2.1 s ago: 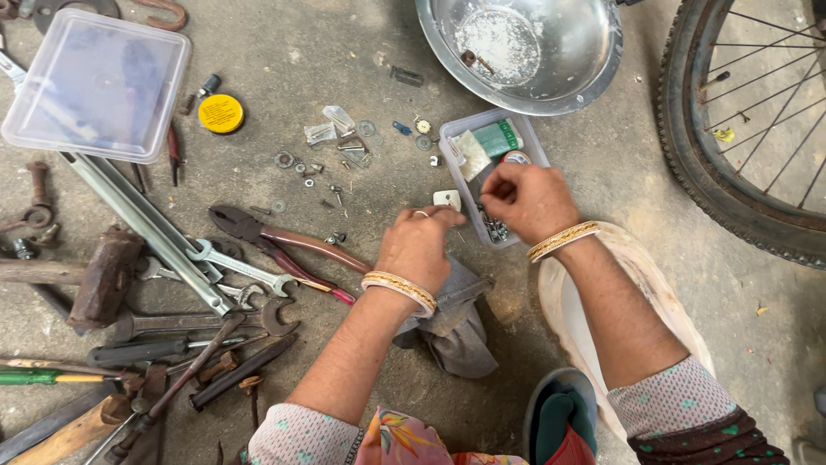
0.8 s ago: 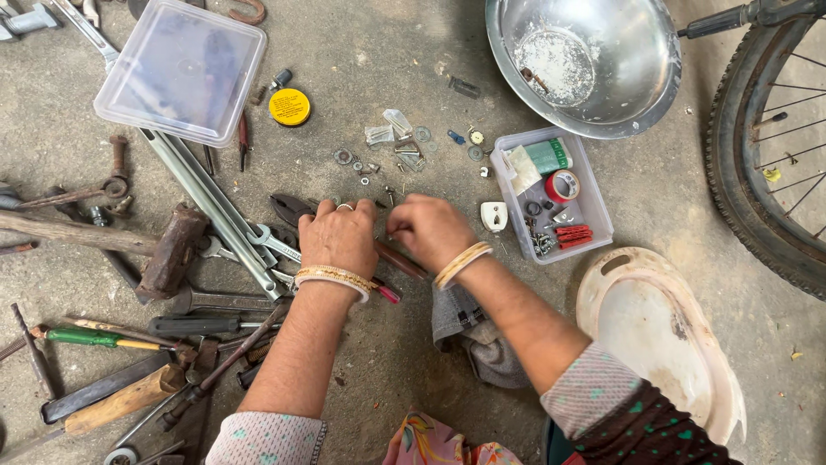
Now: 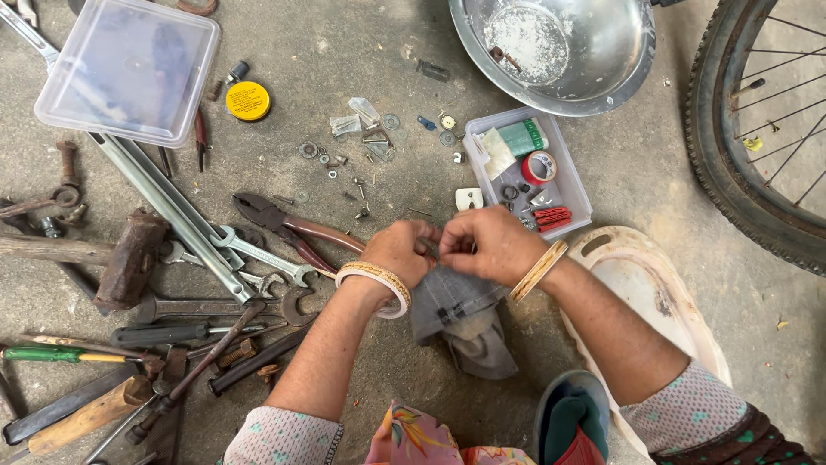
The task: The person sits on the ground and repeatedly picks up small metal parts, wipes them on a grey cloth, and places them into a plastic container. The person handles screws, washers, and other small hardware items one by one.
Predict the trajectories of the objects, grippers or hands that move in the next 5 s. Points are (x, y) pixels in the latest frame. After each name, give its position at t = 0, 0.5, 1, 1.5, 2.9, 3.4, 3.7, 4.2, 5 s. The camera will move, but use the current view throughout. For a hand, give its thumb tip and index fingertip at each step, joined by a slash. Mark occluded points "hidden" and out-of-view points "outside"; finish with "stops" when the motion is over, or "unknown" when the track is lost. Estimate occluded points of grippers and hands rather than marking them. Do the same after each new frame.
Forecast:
short silver screw: (430, 248) (440, 247) (458, 236) hidden hidden hidden hidden hidden hidden
short dark screw: (361, 213) (361, 213) (361, 213) (361, 213) (406, 223) (437, 229) (458, 233) (442, 245) hidden
left hand: (432, 263)/(438, 239) (433, 262)/(432, 234) (433, 258)/(432, 236) (469, 235)/(480, 202) (413, 256)/(396, 239) (433, 261)/(428, 251) (437, 263)/(432, 250) (441, 260)/(436, 247) (486, 230)/(489, 208)
right hand: (449, 262)/(449, 256) (452, 265)/(453, 259) (462, 236)/(462, 235) (491, 200)/(488, 199) (416, 230)/(409, 220) (464, 267)/(455, 259) (464, 237)/(450, 228) (449, 245)/(440, 240) (498, 199)/(492, 191)

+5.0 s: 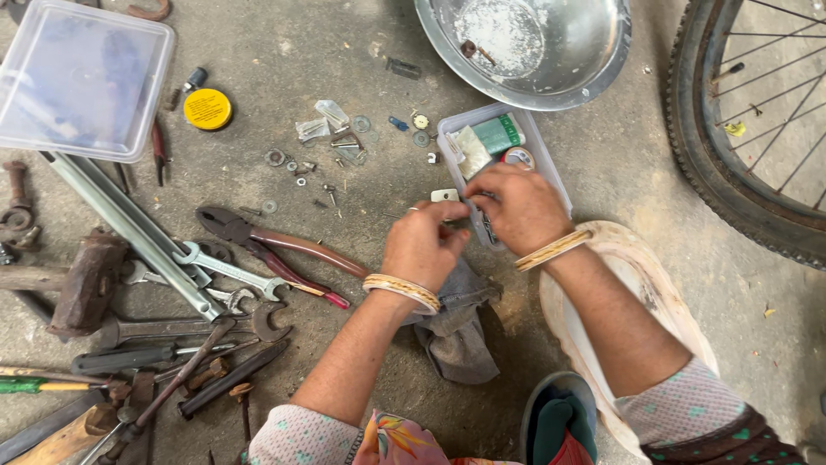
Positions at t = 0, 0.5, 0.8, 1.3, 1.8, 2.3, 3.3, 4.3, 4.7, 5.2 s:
grey cloth: (456, 323) (456, 323) (456, 323) (456, 323) (449, 314) (451, 314) (449, 311) (438, 321) (438, 321) (444, 316)
round-headed silver screw: (329, 191) (345, 196) (354, 199) (368, 204) (422, 251) (429, 244) (430, 243) hidden hidden hidden
tiny dark screw: hidden hidden hidden (353, 211) (353, 211) (353, 211) (353, 211) (353, 211) (378, 229) (410, 252)
left hand: (463, 235)/(465, 212) (324, 224)/(322, 202) (312, 223)/(310, 202) (357, 239)/(350, 212) (420, 259)/(418, 250) (425, 259)/(421, 251) (426, 251)/(422, 243) (333, 221)/(335, 212) (353, 231)/(354, 220) (411, 261)/(406, 254)
right hand: (474, 202)/(468, 194) (337, 191)/(327, 173) (315, 187)/(300, 162) (372, 198)/(364, 194) (434, 258)/(426, 246) (431, 253)/(425, 242) (436, 247)/(438, 235) (365, 197)/(360, 193) (361, 209)/(365, 199) (422, 254)/(417, 245)

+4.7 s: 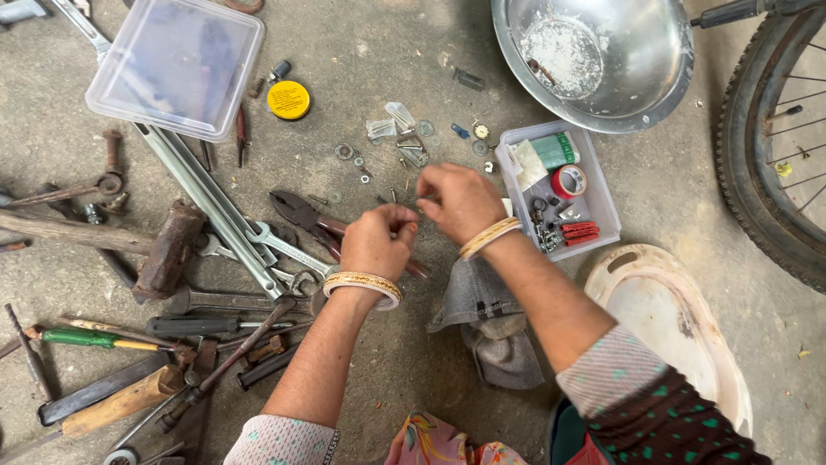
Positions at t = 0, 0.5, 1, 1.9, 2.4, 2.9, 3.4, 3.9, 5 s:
tiny dark screw: (440, 228) (470, 253) (479, 255) hidden hidden hidden hidden hidden hidden
small thin screw: (381, 199) (381, 199) (381, 199) (381, 199) (403, 205) (424, 212) (446, 218) (489, 251) (502, 245)
left hand: (413, 228)/(413, 217) (466, 262)/(460, 255) (470, 260)/(469, 253) (492, 245)/(497, 230) (393, 220)/(395, 204) (381, 223)/(380, 206) (433, 236)/(431, 222) (476, 256)/(472, 252) (484, 257)/(483, 249)
right hand: (421, 207)/(425, 198) (482, 256)/(476, 247) (492, 259)/(485, 249) (537, 222)/(533, 219) (415, 198)/(408, 183) (392, 200)/(394, 191) (456, 218)/(446, 213) (498, 253)/(487, 246) (502, 251)/(502, 246)

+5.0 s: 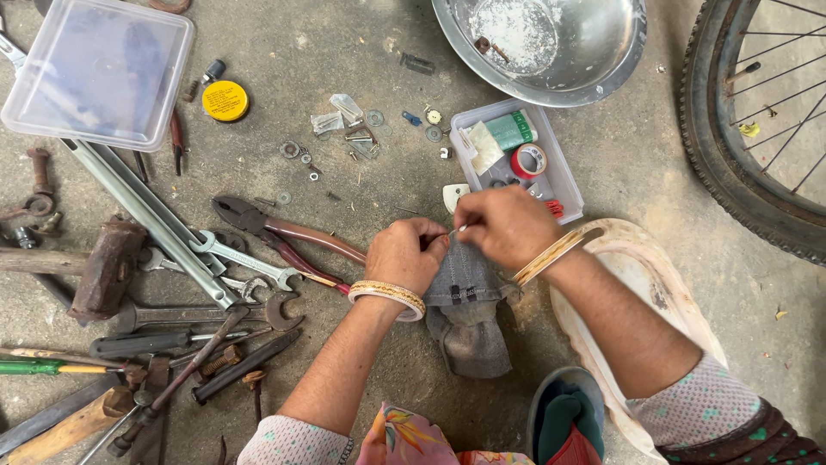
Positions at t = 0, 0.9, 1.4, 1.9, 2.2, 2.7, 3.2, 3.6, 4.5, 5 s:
grey cloth: (467, 305) (454, 319) (454, 319) (454, 319) (454, 319) (454, 319) (454, 319) (470, 306) (464, 309) (464, 309)
small silver nut: (314, 176) (314, 176) hidden hidden hidden (360, 202) (446, 227) (459, 231) hidden hidden
left hand: (443, 244)/(443, 235) (353, 220)/(350, 205) (310, 216)/(305, 202) (313, 220)/(308, 206) (317, 219)/(310, 206) (345, 220)/(341, 206) (431, 253)/(425, 238) (438, 251)/(436, 247) (460, 238)/(462, 218) (406, 218)/(405, 200)
right hand: (460, 236)/(461, 231) (367, 188)/(355, 181) (319, 177)/(315, 161) (323, 186)/(326, 176) (331, 196)/(337, 188) (367, 194)/(360, 191) (448, 227)/(439, 219) (460, 239)/(459, 230) (524, 196)/(522, 188) (427, 203)/(427, 191)

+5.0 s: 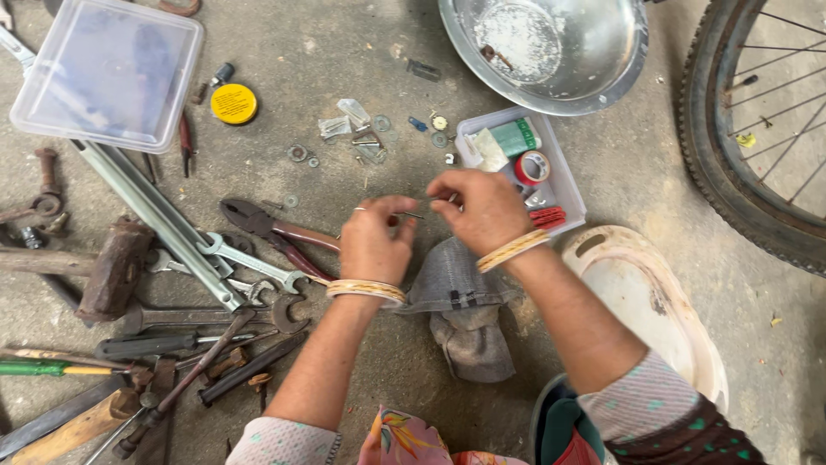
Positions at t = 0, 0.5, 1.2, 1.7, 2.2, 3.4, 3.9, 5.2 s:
grey cloth: (465, 310) (465, 310) (465, 310) (468, 309) (471, 310) (417, 316) (417, 316) (473, 308)
small rusty screw: (364, 212) (359, 212) (403, 216) (438, 245) hidden hidden hidden hidden
small flat washer: (290, 200) (290, 200) (290, 200) (290, 200) (290, 200) hidden hidden (460, 223)
left hand: (411, 221)/(411, 202) (340, 213)/(341, 196) (408, 241)/(407, 229) (432, 255)/(430, 252) (443, 251)/(441, 247) (328, 220)/(329, 209) (287, 222)/(287, 212) (444, 254)/(441, 249)
right hand: (433, 206)/(433, 195) (363, 214)/(377, 212) (407, 215)/(410, 210) (450, 249)/(443, 238) (452, 246)/(466, 243) (354, 204)/(353, 198) (306, 202)/(306, 194) (461, 231)/(465, 226)

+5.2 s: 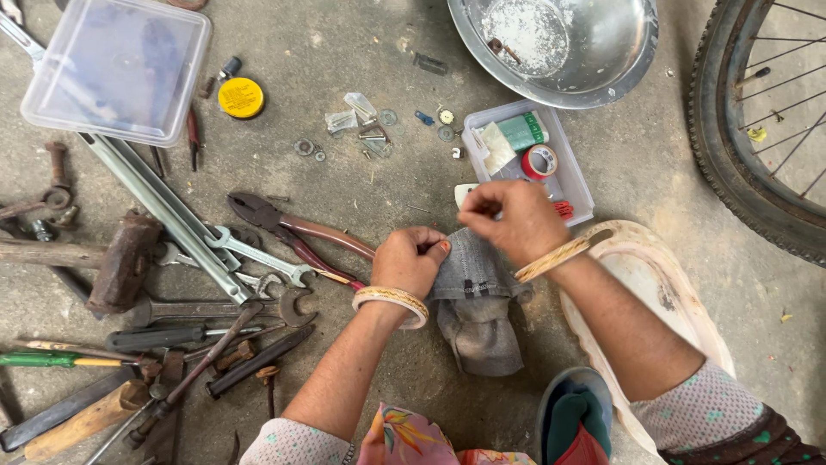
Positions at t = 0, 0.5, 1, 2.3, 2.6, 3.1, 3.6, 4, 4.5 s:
thin metal nail: (419, 209) (419, 209) (419, 209) hidden (462, 231) (543, 174) hidden hidden hidden
long silver bolt: (372, 138) (372, 138) (372, 138) (372, 138) (372, 138) (372, 138) (372, 138) (371, 135) (406, 183)
left hand: (446, 248)/(442, 242) (443, 244)/(447, 236) (387, 214)/(389, 199) (445, 239)/(438, 239) (454, 240)/(446, 238) (447, 231)/(446, 215) (385, 212)/(384, 198) (361, 205)/(363, 192) (365, 207)/(365, 194)
right hand: (463, 223)/(466, 219) (494, 232)/(494, 225) (441, 210)/(443, 205) (495, 241)/(485, 236) (478, 230)/(471, 211) (544, 180)/(545, 170) (407, 179)/(408, 168) (377, 150)/(372, 131) (415, 191)/(418, 183)

